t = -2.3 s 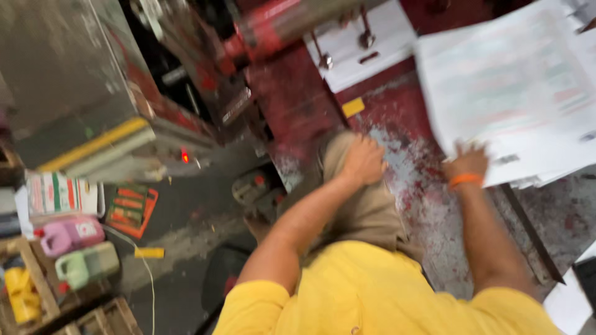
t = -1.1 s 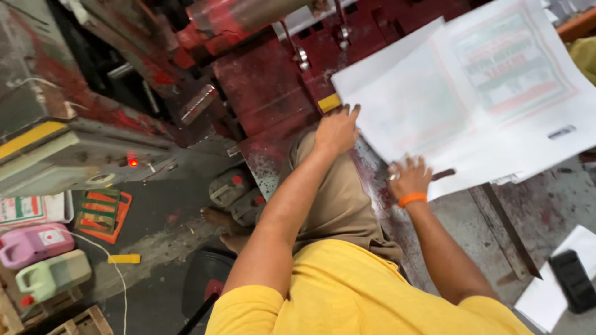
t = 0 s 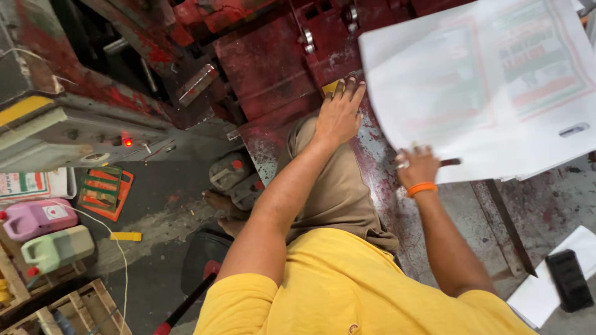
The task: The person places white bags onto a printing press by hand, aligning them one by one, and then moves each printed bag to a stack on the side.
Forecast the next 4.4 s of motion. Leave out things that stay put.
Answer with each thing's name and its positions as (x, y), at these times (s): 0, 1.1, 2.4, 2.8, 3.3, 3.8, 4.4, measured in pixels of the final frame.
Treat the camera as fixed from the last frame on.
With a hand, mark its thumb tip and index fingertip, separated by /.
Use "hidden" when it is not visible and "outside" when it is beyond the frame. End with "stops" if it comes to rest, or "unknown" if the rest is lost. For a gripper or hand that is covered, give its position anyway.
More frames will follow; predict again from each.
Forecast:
white printed bag: (540, 82) (422, 97) hidden hidden hidden hidden hidden
white printed bag: hidden (533, 77) (384, 83) (357, 28) hidden hidden hidden
white printed bag: hidden hidden (526, 74) (528, 71) (412, 96) (362, 49) hidden
white printed bag: hidden hidden hidden hidden (525, 75) (525, 75) (398, 98)
left hand: (361, 116)/(360, 81) (355, 116)/(347, 93) (356, 110)/(352, 69) (339, 107)/(327, 89) (364, 153)/(359, 148) (373, 163)/(374, 144) (366, 134)/(360, 121)
right hand: (400, 159)/(402, 149) (392, 160)/(392, 152) (359, 161)/(358, 139) (446, 122)/(491, 94) (381, 167)/(386, 155) (415, 126)/(420, 115) (370, 169)/(373, 159)

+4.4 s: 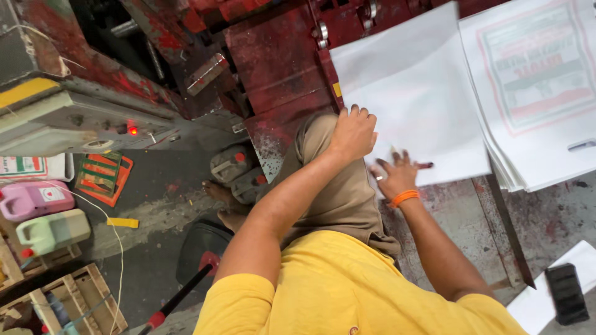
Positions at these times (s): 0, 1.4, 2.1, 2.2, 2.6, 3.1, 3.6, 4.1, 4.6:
white printed bag: (540, 88) (386, 68) hidden hidden hidden hidden hidden hidden hidden
white printed bag: hidden (539, 85) (396, 93) (387, 77) (368, 28) hidden hidden hidden hidden
white printed bag: hidden hidden (538, 86) (538, 86) (540, 84) (401, 100) (373, 34) hidden hidden
white printed bag: hidden hidden hidden hidden hidden (538, 89) (535, 88) (408, 105) (381, 52)
left hand: (375, 135)/(369, 122) (348, 100)/(341, 72) (364, 112)/(352, 104) (364, 110)/(352, 100) (358, 119)/(348, 111) (367, 115)/(358, 108) (362, 123)/(353, 118) (375, 128)/(372, 116) (378, 160)/(368, 143)
right hand: (374, 170)/(378, 160) (389, 125)/(399, 114) (366, 160)/(369, 143) (361, 153)/(363, 131) (470, 141)/(516, 117) (370, 169)/(374, 153) (466, 139)/(505, 115) (375, 176)/(381, 164) (445, 120)/(485, 106)

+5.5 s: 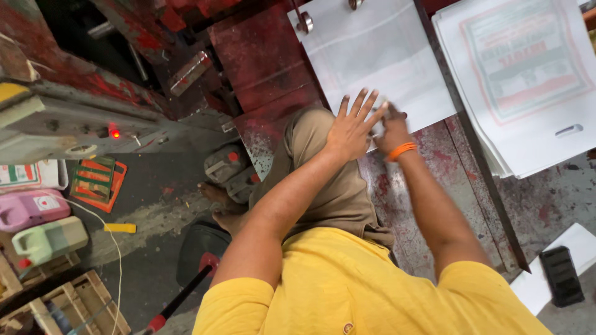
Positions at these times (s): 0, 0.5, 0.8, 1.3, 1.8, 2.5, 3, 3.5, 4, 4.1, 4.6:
white printed bag: (521, 76) (463, 79) (379, 87) (351, 26) hidden hidden hidden hidden hidden hidden hidden
white printed bag: hidden hidden hidden (532, 74) (385, 91) (317, 3) hidden hidden hidden hidden hidden
white printed bag: hidden hidden hidden hidden (531, 68) (480, 71) (374, 65) (341, 4) hidden hidden hidden
white printed bag: hidden hidden hidden hidden hidden hidden (526, 72) (492, 72) (375, 70) (372, 59) outside
white printed bag: hidden hidden hidden hidden hidden hidden hidden hidden (531, 70) (531, 70) (473, 75)
left hand: (368, 140)/(383, 106) (373, 139)/(367, 131) (369, 137)/(367, 124) (362, 136)/(352, 131) (353, 103)/(344, 83) (348, 106)/(340, 99) (347, 107)/(346, 83) (353, 111)/(350, 90) (348, 107)/(355, 71) (345, 108)/(352, 70) (354, 112)/(363, 77)
right hand: (369, 133)/(376, 106) (414, 140)/(421, 128) (360, 165)/(363, 145) (460, 124)/(503, 94) (358, 157)/(358, 138) (421, 128)/(437, 110) (352, 136)/(355, 111) (432, 128)/(446, 109) (352, 142)/(353, 116) (356, 127)/(361, 103) (419, 134)/(429, 115)

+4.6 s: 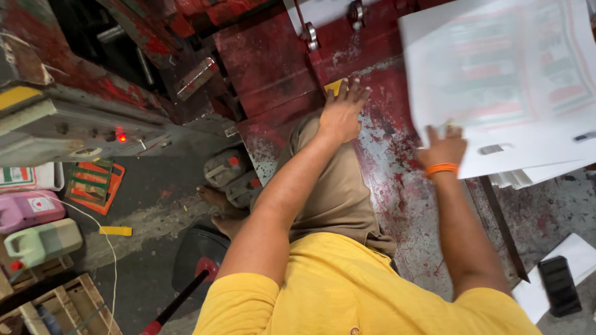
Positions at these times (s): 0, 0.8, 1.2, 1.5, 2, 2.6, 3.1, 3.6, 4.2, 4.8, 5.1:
white printed bag: (475, 88) (369, 55) hidden hidden hidden hidden hidden hidden hidden hidden hidden
white printed bag: (563, 74) (529, 86) (417, 100) (380, 78) (352, 25) hidden hidden hidden hidden hidden hidden
white printed bag: hidden hidden (532, 86) (532, 86) (512, 80) (381, 77) (344, 13) hidden hidden hidden hidden
white printed bag: hidden hidden hidden hidden hidden (533, 86) (497, 83) (380, 81) (309, 8) hidden hidden
white printed bag: hidden hidden hidden hidden hidden hidden hidden (528, 86) (486, 86) (379, 72) (354, 25)
left hand: (357, 122)/(367, 87) (352, 122)/(349, 101) (359, 119)/(352, 106) (356, 119)/(354, 90) (358, 122)/(354, 99) (356, 118)/(353, 85) (356, 120)/(347, 112) (358, 117)/(356, 84) (356, 119)/(354, 93) (352, 112)/(347, 72) (348, 111)/(341, 86)
right hand: (420, 144)/(430, 126) (450, 121)/(482, 101) (381, 155)/(383, 143) (355, 153)/(355, 128) (450, 136)/(473, 113) (359, 150)/(359, 123) (439, 138)/(456, 115) (357, 154)/(358, 127) (419, 141)/(436, 121) (365, 133)/(373, 111) (465, 134)/(495, 112)

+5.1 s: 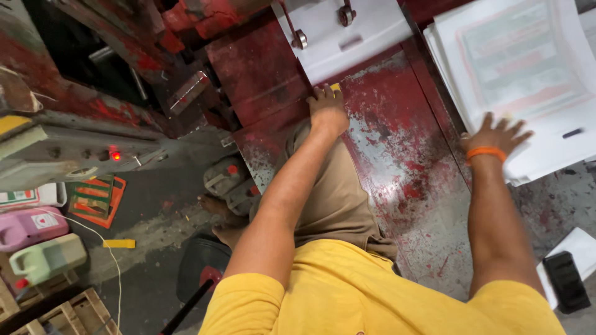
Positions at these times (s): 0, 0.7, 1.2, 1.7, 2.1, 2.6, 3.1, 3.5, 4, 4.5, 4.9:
white printed bag: (517, 82) (370, 75) hidden hidden hidden hidden hidden hidden hidden hidden hidden
white printed bag: hidden (519, 81) (472, 85) (370, 78) (343, 30) hidden hidden hidden hidden hidden hidden
white printed bag: hidden hidden (535, 79) (535, 79) (511, 79) (375, 89) (344, 33) hidden hidden hidden hidden
white printed bag: hidden hidden hidden hidden hidden (518, 83) (513, 81) (390, 106) (361, 63) hidden hidden
white printed bag: hidden hidden hidden hidden hidden hidden hidden (521, 84) (521, 84) (407, 108) (370, 76)
left hand: (341, 113)/(333, 88) (345, 113)/(337, 82) (361, 134)/(352, 126) (359, 133)/(359, 111) (362, 139)/(356, 131) (365, 141)/(360, 133) (365, 160)/(355, 149) (371, 155)/(364, 148) (362, 161)/(350, 152) (370, 156)/(361, 150) (364, 155)/(351, 140)
right hand: (459, 131)/(488, 108) (351, 138)/(356, 115) (413, 147)/(428, 126) (358, 143)/(359, 124) (455, 144)/(479, 117) (357, 168)/(357, 142) (458, 142)/(490, 113) (366, 173)/(369, 157) (433, 117)/(465, 97) (371, 170)/(376, 158) (368, 133)/(372, 116)

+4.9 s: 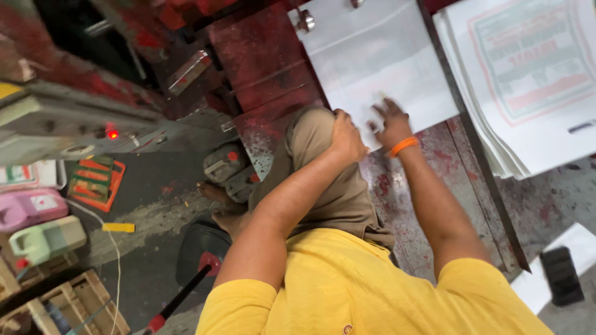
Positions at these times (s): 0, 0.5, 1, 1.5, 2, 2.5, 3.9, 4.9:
white printed bag: (531, 76) (466, 85) (376, 70) (302, 2) hidden hidden hidden hidden
white printed bag: hidden (543, 75) (543, 75) (497, 73) (379, 68) outside hidden hidden
white printed bag: hidden hidden hidden hidden (525, 75) (503, 67) hidden hidden
white printed bag: hidden hidden hidden hidden hidden hidden (524, 74) (397, 89)
left hand: (366, 146)/(353, 131) (372, 142)/(363, 131) (352, 121)/(347, 89) (359, 115)/(350, 94) (349, 101)/(337, 65) (348, 96)/(343, 64) (352, 105)/(340, 92) (362, 122)/(356, 103)
right hand: (370, 125)/(375, 107) (415, 139)/(425, 119) (354, 140)/(357, 113) (432, 127)/(447, 109) (353, 145)/(355, 120) (443, 127)/(460, 102) (356, 155)/(353, 140) (365, 158)/(368, 142)

